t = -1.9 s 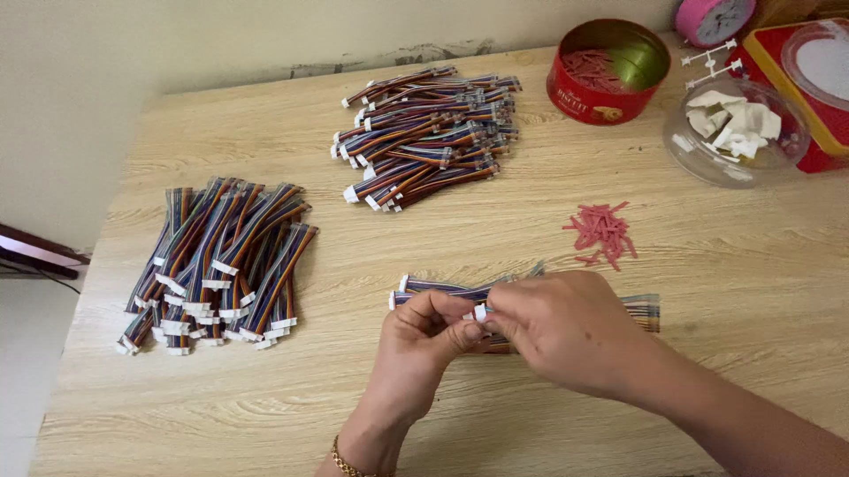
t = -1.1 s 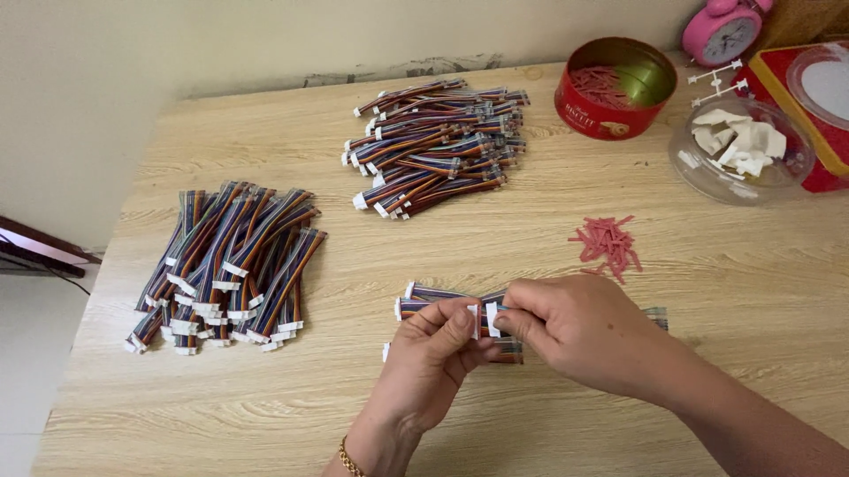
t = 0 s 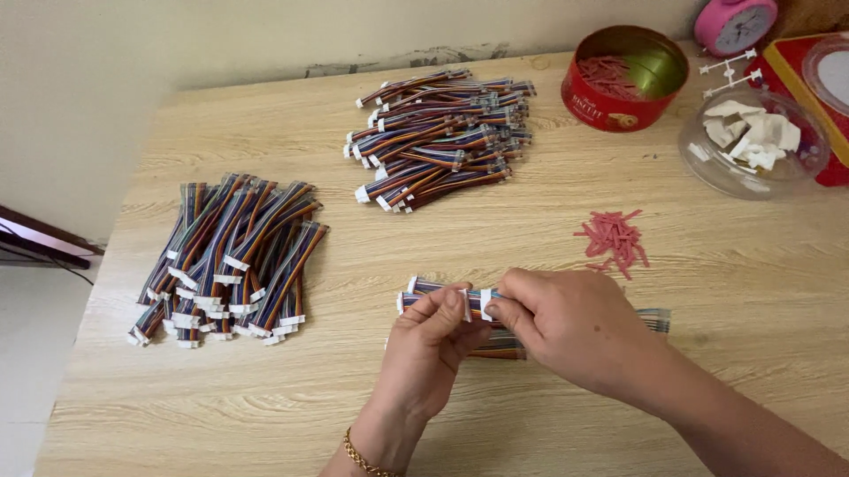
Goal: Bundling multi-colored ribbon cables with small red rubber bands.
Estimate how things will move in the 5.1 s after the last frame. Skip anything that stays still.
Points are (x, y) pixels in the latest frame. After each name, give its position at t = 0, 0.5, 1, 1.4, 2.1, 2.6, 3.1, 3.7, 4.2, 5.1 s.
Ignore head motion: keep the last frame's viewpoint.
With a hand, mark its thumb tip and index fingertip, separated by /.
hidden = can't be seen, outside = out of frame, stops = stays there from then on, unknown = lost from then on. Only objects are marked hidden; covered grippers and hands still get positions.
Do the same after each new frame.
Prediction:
multi-colored ribbon cable with white connector: (565, 314) (557, 321) (536, 328) (493, 336) stops
multi-colored ribbon cable with white connector: (544, 310) (533, 316) (525, 318) (521, 312) (475, 303) (475, 304) (486, 261) (520, 228) (531, 250) (535, 257)
small red rubber band: hidden hidden hidden hidden hidden (593, 243) (527, 253) (470, 257) stops
left hand: (451, 294)/(466, 291) (446, 297)/(457, 294) (443, 313)/(453, 307) (489, 307)/(493, 302) (393, 296)/(402, 295) (402, 311)/(410, 309) (415, 289)/(425, 282) (435, 250)/(446, 242) (451, 256)/(440, 234) (452, 261)/(458, 250)
right hand: (497, 307)/(509, 300) (483, 313)/(498, 301) (478, 319)/(493, 316) (506, 325)/(508, 318) (599, 256)/(596, 253) (597, 249)/(605, 252) (552, 273)/(533, 260) (490, 283)/(478, 270) (468, 280)/(452, 216) (476, 278)/(468, 242)

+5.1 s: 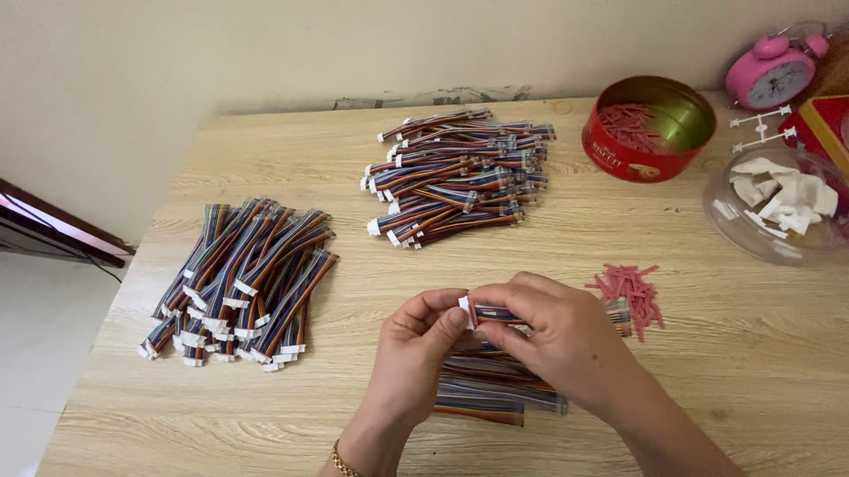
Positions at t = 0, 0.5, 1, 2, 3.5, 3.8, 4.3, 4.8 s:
multi-colored ribbon cable with white connector: (544, 315) (544, 321) (545, 324) (555, 328) (493, 342) (474, 358) (480, 339) (495, 320)
multi-colored ribbon cable with white connector: hidden hidden hidden hidden hidden (444, 151) (450, 145) (547, 341)
left hand: (459, 310)/(466, 299) (460, 305)/(468, 300) (456, 312)/(459, 294) (459, 317)/(465, 300) (423, 326)/(432, 312) (443, 350)/(449, 332) (403, 331)/(401, 307) (422, 326)/(426, 310)
right hand: (481, 334)/(475, 296) (473, 337)/(460, 291) (479, 340)/(473, 301) (481, 345)/(474, 305) (432, 323)/(422, 306) (394, 163)/(398, 160) (398, 154)/(405, 148) (468, 350)/(482, 339)

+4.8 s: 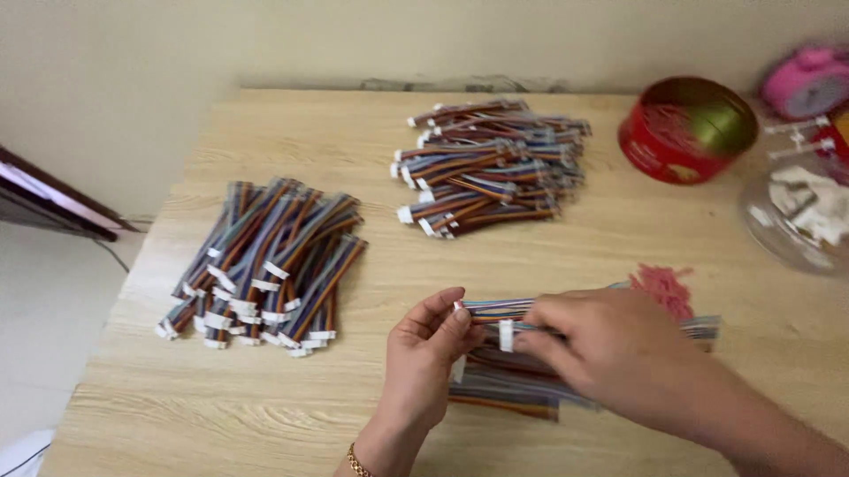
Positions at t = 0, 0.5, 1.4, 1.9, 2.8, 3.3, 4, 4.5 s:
multi-colored ribbon cable with white connector: (537, 309) (584, 326) (582, 331) (587, 332) (596, 339) (592, 343) stops
multi-colored ribbon cable with white connector: (604, 334) (605, 343) (606, 352) (608, 359) (609, 378) (604, 372) (611, 375) (604, 372)
left hand: (462, 311)/(463, 295) (501, 337)/(498, 316) (497, 340)/(492, 321) (506, 347)/(504, 327) (525, 355)/(515, 318) (517, 352)/(512, 321) (521, 357)/(513, 323) (518, 353)/(522, 333)
right hand: (520, 339)/(530, 328) (528, 374)/(527, 320) (536, 378)/(520, 326) (552, 377)/(525, 333) (538, 393)/(529, 346) (546, 385)/(527, 342) (544, 388)/(530, 344) (539, 389)/(528, 342)

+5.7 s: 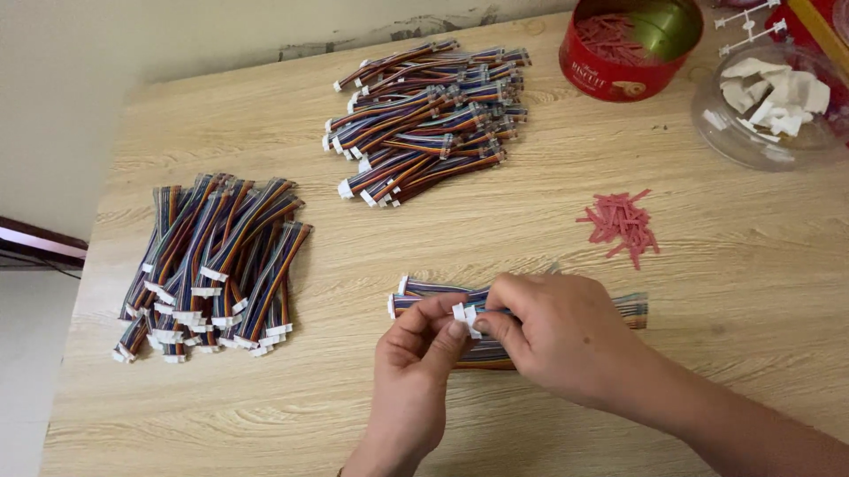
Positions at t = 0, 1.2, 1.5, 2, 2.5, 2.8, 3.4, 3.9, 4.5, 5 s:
multi-colored ribbon cable with white connector: (550, 311) (481, 313) (481, 313) (481, 313) (481, 313) (481, 313) hidden hidden hidden hidden
multi-colored ribbon cable with white connector: (547, 319) (680, 248) (670, 260) (660, 256) (576, 296) (532, 296) (521, 307) (520, 320) (545, 316) (548, 325)
multi-colored ribbon cable with white connector: hidden (374, 158) (387, 198) (449, 286) (471, 259) (490, 251) (503, 267) (516, 286) (530, 287) (527, 295)
left hand: (459, 327)/(462, 303) (329, 175)/(334, 170) (346, 221)/(333, 220) (383, 297)/(375, 263) (398, 291)/(403, 276) (412, 297)/(417, 279) (428, 303)/(422, 277) (447, 315)/(438, 284) (448, 319)/(448, 295) (450, 331)/(441, 288)
right hand: (481, 324)/(496, 312) (624, 237)/(637, 243) (604, 254)/(610, 242) (619, 251)/(613, 237) (529, 296)/(523, 293) (479, 309)/(459, 273) (474, 326)/(439, 274) (470, 340)/(448, 295) (480, 347)/(447, 303) (485, 364)/(445, 312)

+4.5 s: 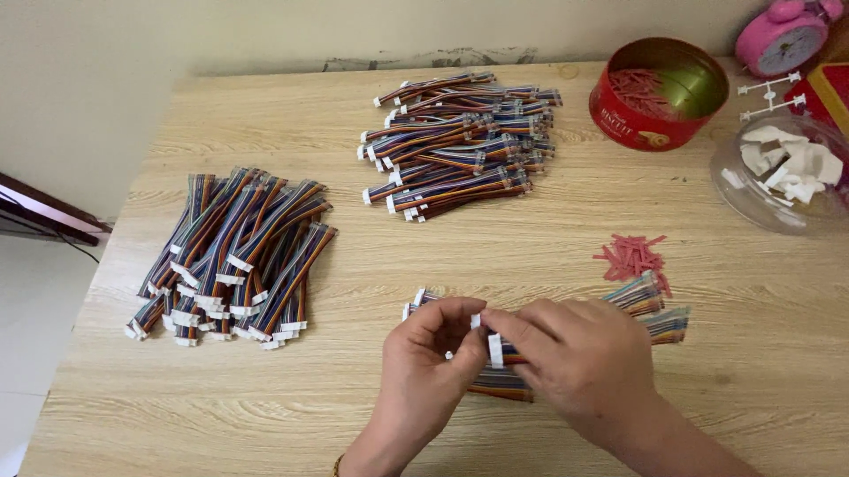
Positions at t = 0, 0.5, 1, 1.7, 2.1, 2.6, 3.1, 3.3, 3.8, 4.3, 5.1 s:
multi-colored ribbon cable with white connector: (586, 339) (589, 348) (566, 336) (572, 343) (580, 351) (561, 353) (566, 348) (568, 350) (565, 350) (565, 351) (571, 344)
multi-colored ribbon cable with white connector: (568, 310) (567, 317) (540, 315) (545, 318) (554, 322) (534, 321) (536, 319) (536, 320) (535, 322) (535, 336) (545, 332)
left hand: (482, 332)/(484, 309) (486, 344)/(480, 301) (479, 334)/(474, 302) (480, 335)/(469, 296) (483, 343)/(470, 293) (478, 343)/(472, 317) (479, 340)/(464, 299) (485, 341)/(463, 297) (482, 341)/(469, 307) (472, 328)/(473, 308) (483, 333)/(485, 310)
right hand: (515, 363)/(490, 315) (519, 380)/(489, 324) (515, 361)/(481, 320) (507, 364)/(486, 318) (508, 380)/(488, 330) (489, 371)/(481, 329) (511, 362)/(489, 322) (510, 370)/(485, 322) (511, 369)/(481, 320) (495, 363)/(484, 316) (516, 357)/(488, 308)

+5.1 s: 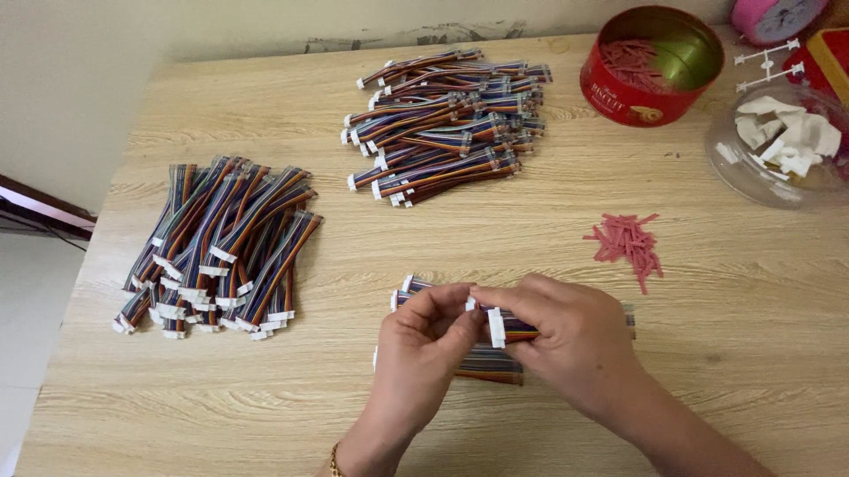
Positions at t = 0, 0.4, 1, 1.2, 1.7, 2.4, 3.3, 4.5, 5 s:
multi-colored ribbon cable with white connector: (562, 325) (569, 326) (588, 332) (580, 334) (586, 329) (588, 327) (590, 334) (578, 336) (601, 302)
multi-colored ribbon cable with white connector: (537, 313) (543, 315) (578, 327) (573, 331) (579, 325) (584, 323) (583, 331) (571, 334) (514, 305)
small red rubber band: (479, 311) (469, 302) (491, 324) (489, 323) (492, 319) (491, 321) (495, 331) hidden (448, 311)
left hand: (475, 316)/(477, 292) (463, 304)/(467, 289) (480, 330)/(483, 313) (486, 335)/(488, 320) (478, 319)/(485, 306) (475, 319)/(483, 306) (487, 335)/(491, 321) (481, 336)/(484, 319) (430, 312)/(439, 297)
right hand: (508, 339)/(478, 290) (507, 351)/(516, 296) (511, 329)/(534, 326) (508, 337)/(532, 335) (515, 326)/(538, 325) (517, 331)/(533, 324) (512, 341)/(541, 339) (502, 341)/(523, 338) (553, 294)/(555, 300)

